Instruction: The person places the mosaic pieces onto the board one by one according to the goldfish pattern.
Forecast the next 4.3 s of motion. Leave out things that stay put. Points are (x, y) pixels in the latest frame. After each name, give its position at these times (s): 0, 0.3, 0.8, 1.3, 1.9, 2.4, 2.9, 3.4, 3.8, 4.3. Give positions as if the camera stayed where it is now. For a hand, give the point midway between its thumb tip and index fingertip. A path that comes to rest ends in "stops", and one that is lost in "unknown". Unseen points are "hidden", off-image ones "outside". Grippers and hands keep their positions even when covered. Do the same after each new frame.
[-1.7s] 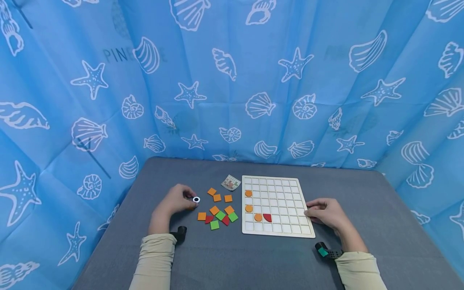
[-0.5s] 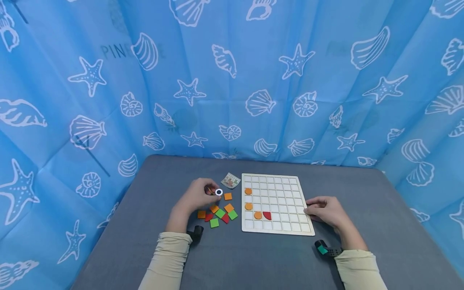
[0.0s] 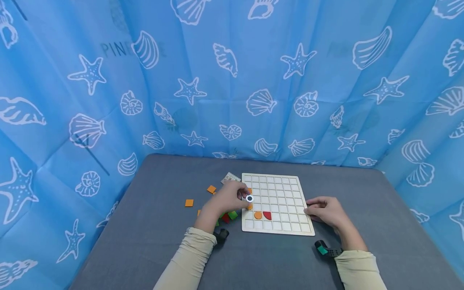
white round eye piece with black dot: (249, 198) (261, 203) (266, 206) stops
left hand: (255, 201) (267, 206) (271, 207) (271, 207) (259, 199) (241, 192) (233, 189) (235, 191) (235, 195) (235, 197)

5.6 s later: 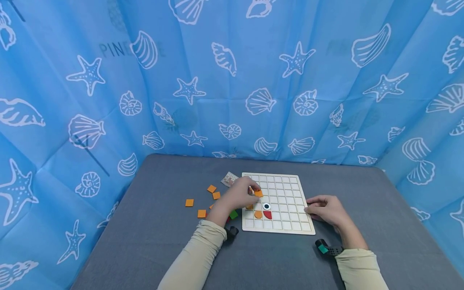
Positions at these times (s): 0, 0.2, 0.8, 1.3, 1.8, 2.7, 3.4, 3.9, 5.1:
left hand: (265, 194) (270, 197) (271, 197) (270, 197) (257, 193) (218, 205) (213, 218) (214, 219) (218, 212)

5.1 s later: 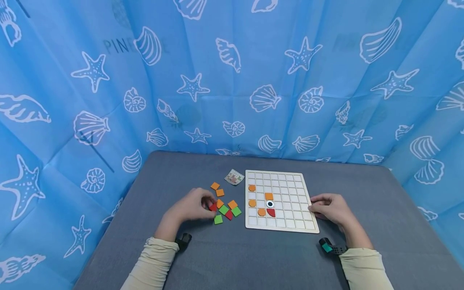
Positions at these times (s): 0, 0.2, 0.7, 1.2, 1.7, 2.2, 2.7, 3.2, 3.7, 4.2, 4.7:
red quarter-circle tile: (213, 207) (216, 206) (241, 196) (263, 186) (267, 186) (267, 187) stops
left hand: (221, 209) (224, 209) (250, 199) (271, 189) (274, 189) (271, 189) (270, 189) (270, 189) (270, 191) (256, 184) (214, 181)

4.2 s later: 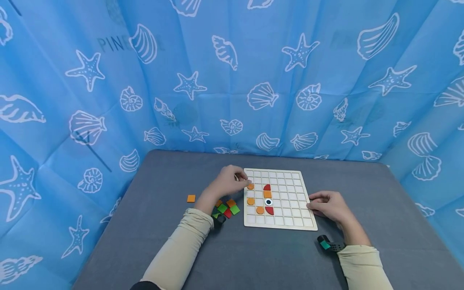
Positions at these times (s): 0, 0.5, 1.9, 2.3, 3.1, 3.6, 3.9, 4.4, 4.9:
orange square tile: (191, 198) (191, 198) (191, 200) (191, 200) (202, 195) (235, 188) (257, 191) (275, 198) (277, 202)
left hand: (254, 183) (212, 179) (196, 201) (196, 201) (207, 196) (239, 189) (262, 193) (281, 199) (282, 202)

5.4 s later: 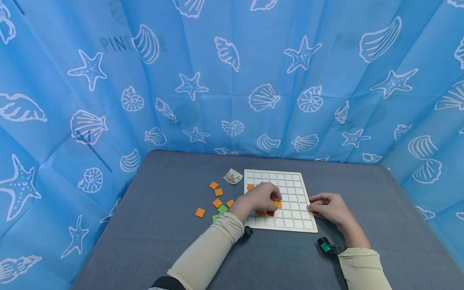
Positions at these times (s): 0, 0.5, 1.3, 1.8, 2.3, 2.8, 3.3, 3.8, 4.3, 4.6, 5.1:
orange square tile: (213, 185) (213, 185) (213, 185) (213, 185) (213, 185) (213, 187) (212, 186) (213, 184) (229, 183) (243, 184) (269, 187)
left hand: (283, 204) (274, 199) (230, 181) (219, 179) (219, 183) (219, 188) (218, 188) (219, 185) (234, 185) (248, 186) (274, 189)

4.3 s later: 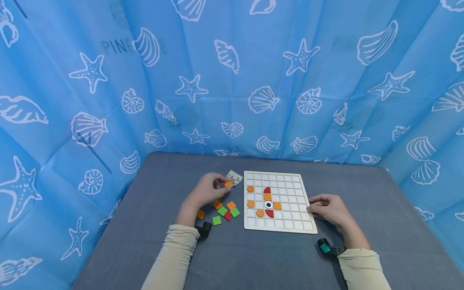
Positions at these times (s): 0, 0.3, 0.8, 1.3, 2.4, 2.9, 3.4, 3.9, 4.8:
orange square tile: (228, 184) (243, 185) (269, 188) (276, 192) (277, 197) stops
left hand: (234, 186) (248, 187) (274, 190) (281, 194) (280, 197) (279, 195) (258, 183) (230, 183) (224, 189)

